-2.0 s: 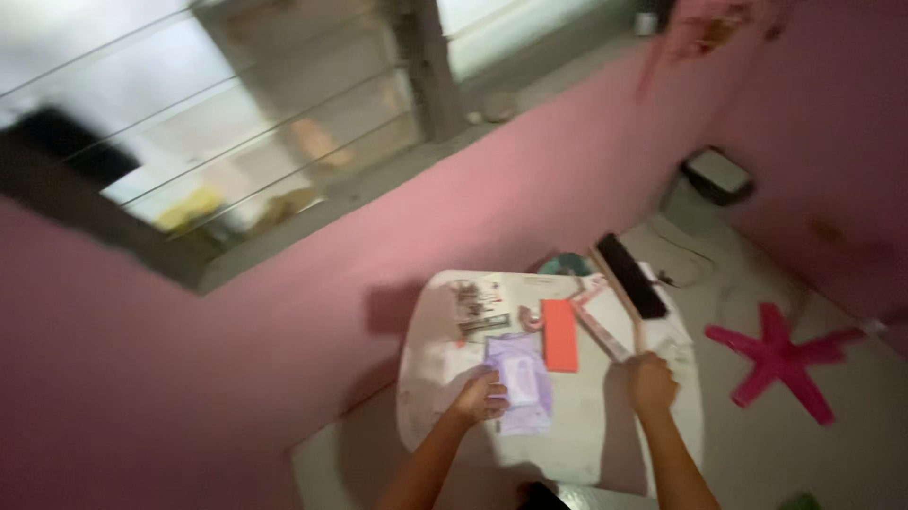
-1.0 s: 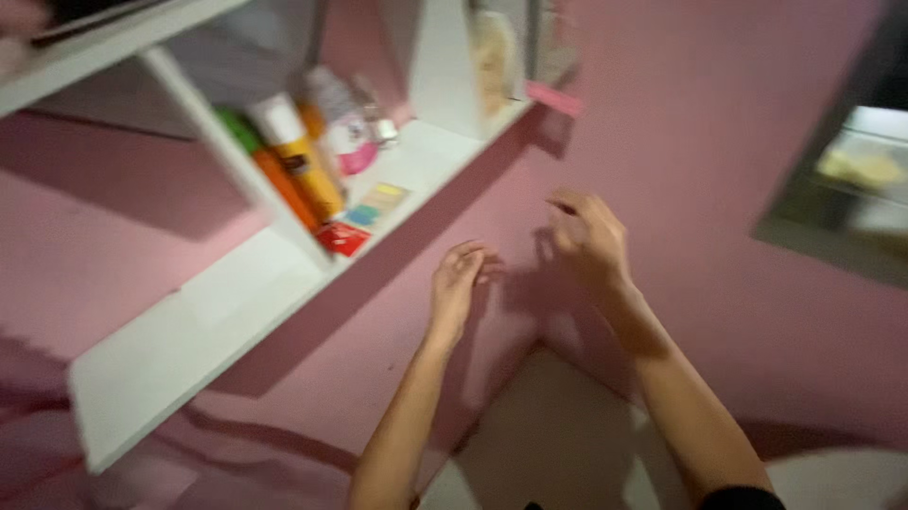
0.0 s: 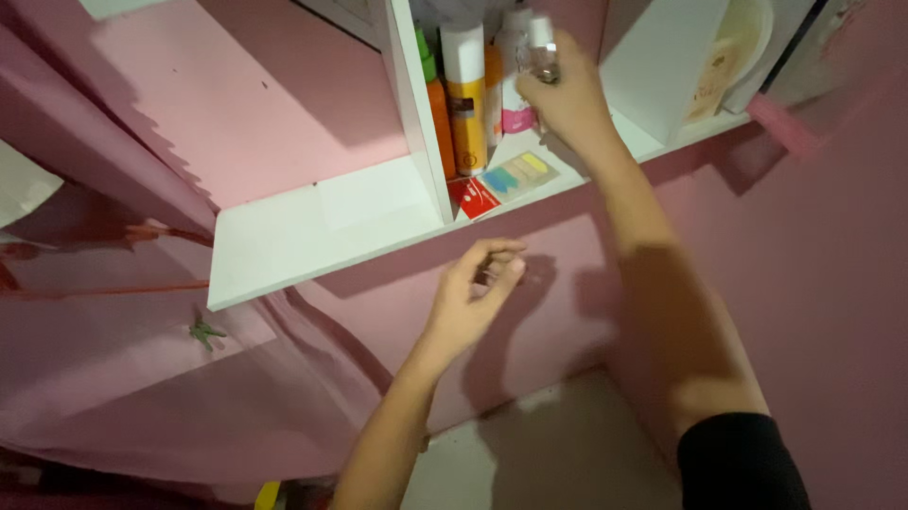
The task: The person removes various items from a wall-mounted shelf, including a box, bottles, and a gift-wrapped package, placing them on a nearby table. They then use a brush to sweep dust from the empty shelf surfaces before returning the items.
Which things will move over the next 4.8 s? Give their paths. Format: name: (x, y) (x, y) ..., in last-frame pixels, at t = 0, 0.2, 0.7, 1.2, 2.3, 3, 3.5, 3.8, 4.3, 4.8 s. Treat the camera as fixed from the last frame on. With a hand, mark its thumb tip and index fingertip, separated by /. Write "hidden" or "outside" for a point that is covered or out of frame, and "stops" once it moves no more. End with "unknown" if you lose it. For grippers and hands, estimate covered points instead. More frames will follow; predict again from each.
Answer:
small clear spray bottle with white cap: (545, 54) (508, 77) (647, 105) outside outside hidden hidden hidden hidden hidden
orange and white bottle with orange cap: (492, 92) (492, 92) (590, 117) outside outside hidden hidden hidden hidden hidden
orange spray bottle with green cap: (438, 113) (438, 113) (438, 113) (438, 113) (438, 113) (438, 113) (438, 113) (438, 113) (503, 164) (612, 119)
yellow spray can with white cap: (465, 102) (465, 102) (465, 102) (465, 102) (465, 102) (465, 102) (465, 102) (465, 102) (524, 166) (659, 122)
left hand: (520, 267)/(521, 247) (542, 272)/(542, 250) (568, 274)/(561, 246) outside outside outside outside (759, 234)/(752, 215) (621, 290)/(603, 279) (762, 269)/(738, 232)
right hand: (524, 83)/(529, 55) (499, 95)/(509, 58) (588, 121)/(627, 60) outside outside outside outside (770, 205)/(777, 191) (526, 133)/(534, 77) (738, 88)/(774, 44)

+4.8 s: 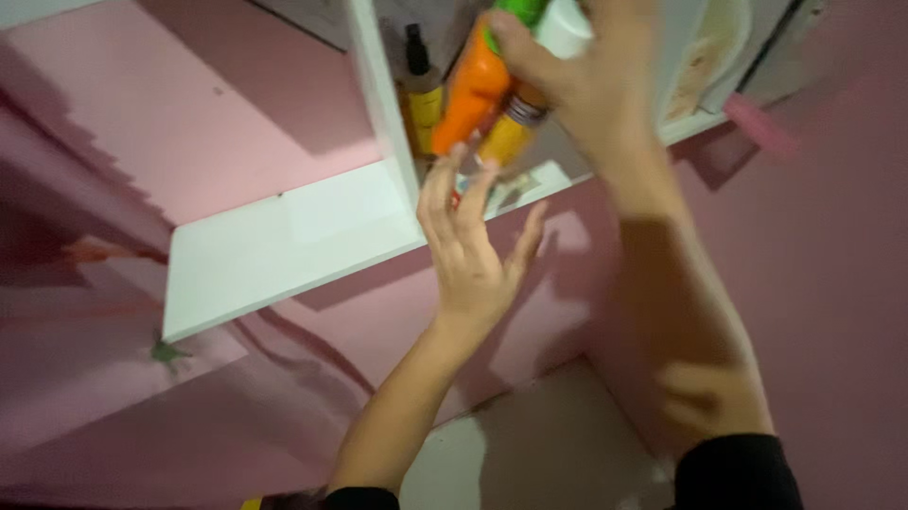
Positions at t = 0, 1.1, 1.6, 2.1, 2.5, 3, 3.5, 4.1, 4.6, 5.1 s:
orange spray bottle with green cap: (475, 82) (546, 302) (628, 305) outside outside outside outside outside outside outside
yellow spray can with white cap: (531, 88) (561, 351) (649, 335) outside outside outside outside outside outside outside
amber spray bottle with black nozzle: (423, 96) (444, 125) (636, 151) outside outside outside outside outside outside outside
slim yellow bottle with clear cap: hidden (420, 117) (595, 106) outside outside outside outside outside outside outside
left hand: (540, 204)/(482, 163) (582, 351)/(575, 303) (652, 361)/(642, 327) outside outside outside outside outside outside outside
right hand: (491, 34)/outside (413, 69)/(403, 42) (632, 84)/(642, 44) outside outside outside outside outside outside outside

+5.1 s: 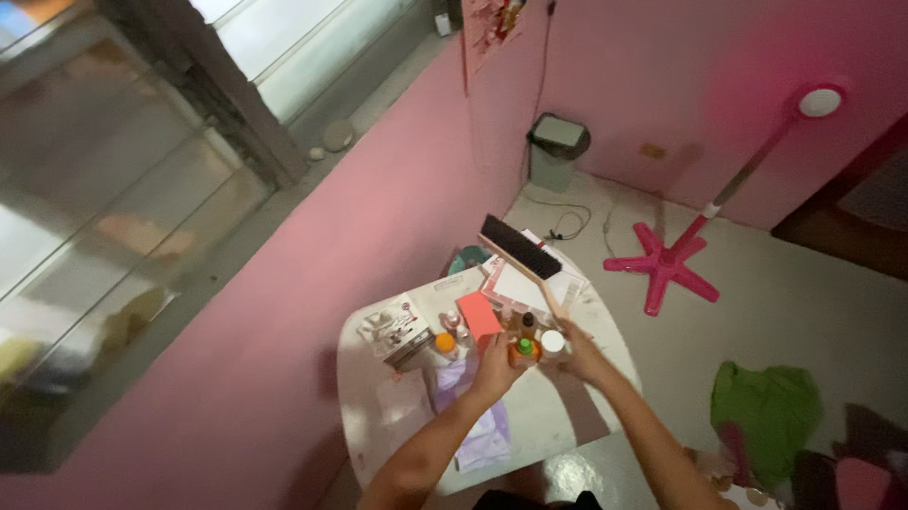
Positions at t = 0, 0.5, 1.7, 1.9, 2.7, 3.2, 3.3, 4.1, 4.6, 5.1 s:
orange spray bottle with green cap: (522, 351) (535, 330) stops
yellow spray can with white cap: (552, 347) hidden hidden hidden hidden hidden hidden hidden (560, 316) (560, 316)
white and pink White Dove bottle: hidden hidden hidden hidden hidden outside outside outside (329, 352) (466, 331)
sticky note pack with red header: hidden hidden hidden hidden outside outside outside outside (373, 321) (518, 342)
left hand: (522, 362)/(513, 336) (364, 342)/(352, 328) unknown
right hand: (556, 366)/(551, 321) (427, 306)/(425, 286) unknown

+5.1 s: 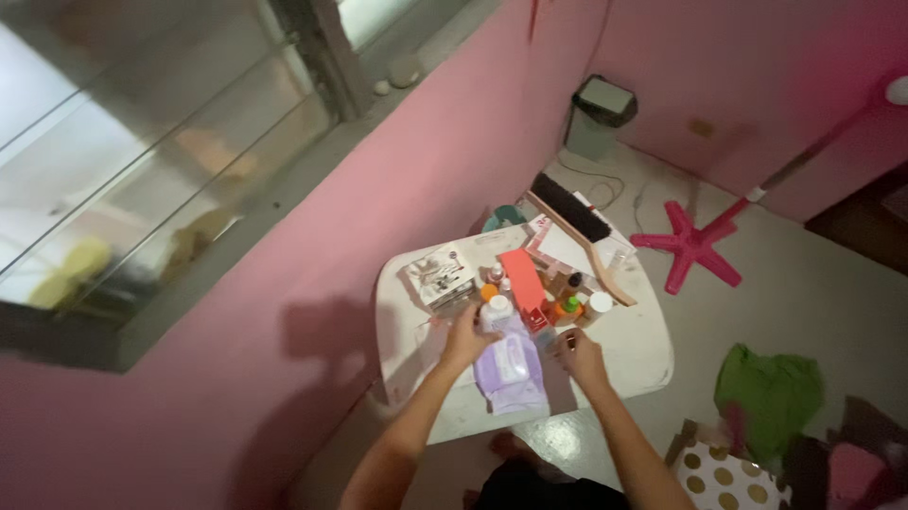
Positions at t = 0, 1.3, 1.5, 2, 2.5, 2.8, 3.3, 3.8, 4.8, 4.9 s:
wooden hand brush with black bristles: (579, 227) (593, 215) (503, 176) outside hidden hidden hidden hidden hidden hidden
white and pink White Dove bottle: (495, 316) (576, 370) hidden hidden hidden hidden hidden hidden hidden hidden
sticky note pack with red header: (545, 333) (549, 356) hidden hidden hidden hidden hidden hidden hidden hidden
left hand: (502, 337)/(481, 301) (495, 388)/(462, 364) (414, 442)/(379, 437) outside outside outside outside outside unknown
right hand: (561, 335)/(564, 337) (615, 253)/(636, 262) (560, 242)/(570, 253) outside unknown

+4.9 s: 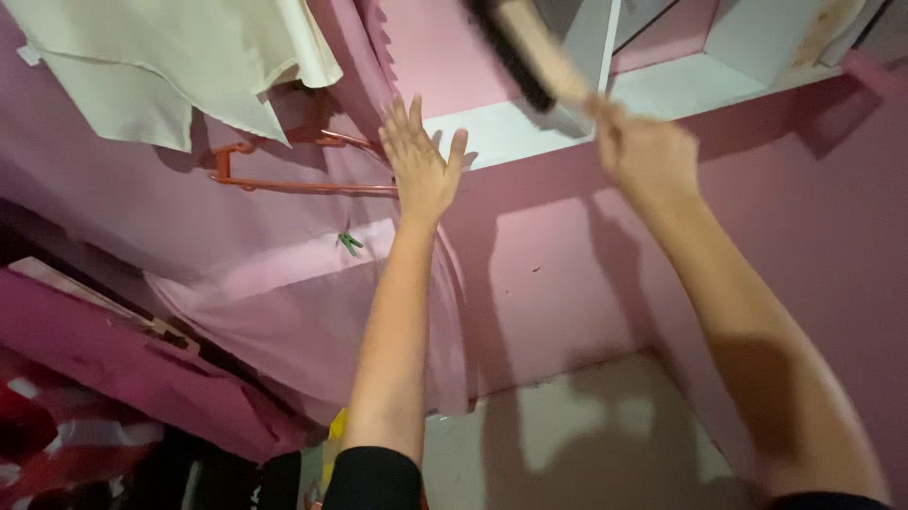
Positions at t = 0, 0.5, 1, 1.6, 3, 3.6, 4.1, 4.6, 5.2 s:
wooden hand brush with black bristles: (528, 51) (594, 55) (494, 128) (615, 162) (627, 105) (602, 129) (696, 106) outside (619, 65)
left hand: (467, 136)/(414, 97) (457, 145)/(408, 100) (427, 131)/(375, 81) (395, 165)/(343, 103) (456, 165)/(420, 128) (457, 166)/(412, 124) (455, 166)/(406, 120) (453, 173)/(406, 126) (436, 131)/(407, 115)
right hand: (601, 131)/(589, 108) (631, 112)/(622, 95) (591, 134)/(577, 122) (723, 215)/(719, 201) (691, 106)/(702, 99) (712, 135)/(706, 128) (807, 93)/(822, 78) (781, 81)/(770, 52) (662, 154)/(646, 166)

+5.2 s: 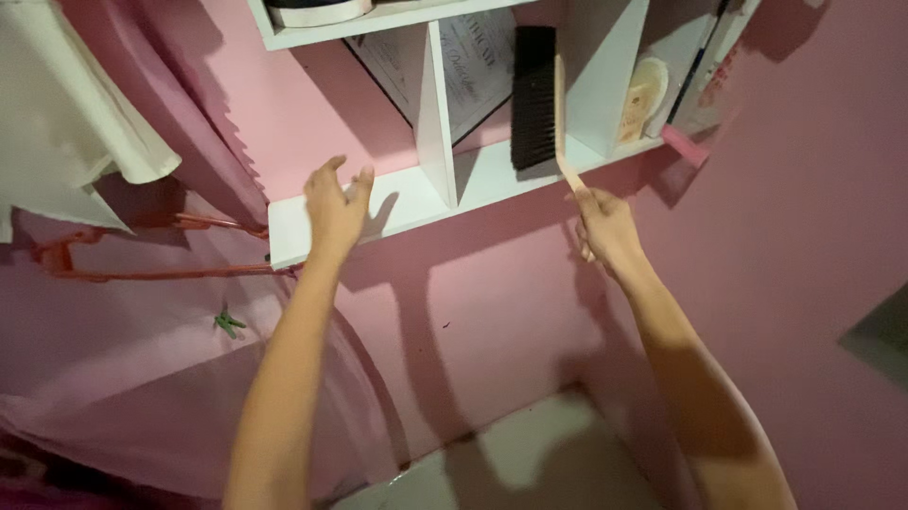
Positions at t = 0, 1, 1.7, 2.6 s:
wooden hand brush with black bristles: (541, 113) (548, 84) (531, 240) (434, 372)
black-edged certificate: (451, 68) (461, 56) (509, 75) (529, 69)
left hand: (371, 175)/(338, 159) (362, 63)/(368, 68) (552, 324)/(555, 333) (390, 433)/(397, 437)
right hand: (585, 193)/(572, 203) (616, 160)/(594, 169) (595, 347)/(591, 349) (566, 116)/(580, 107)

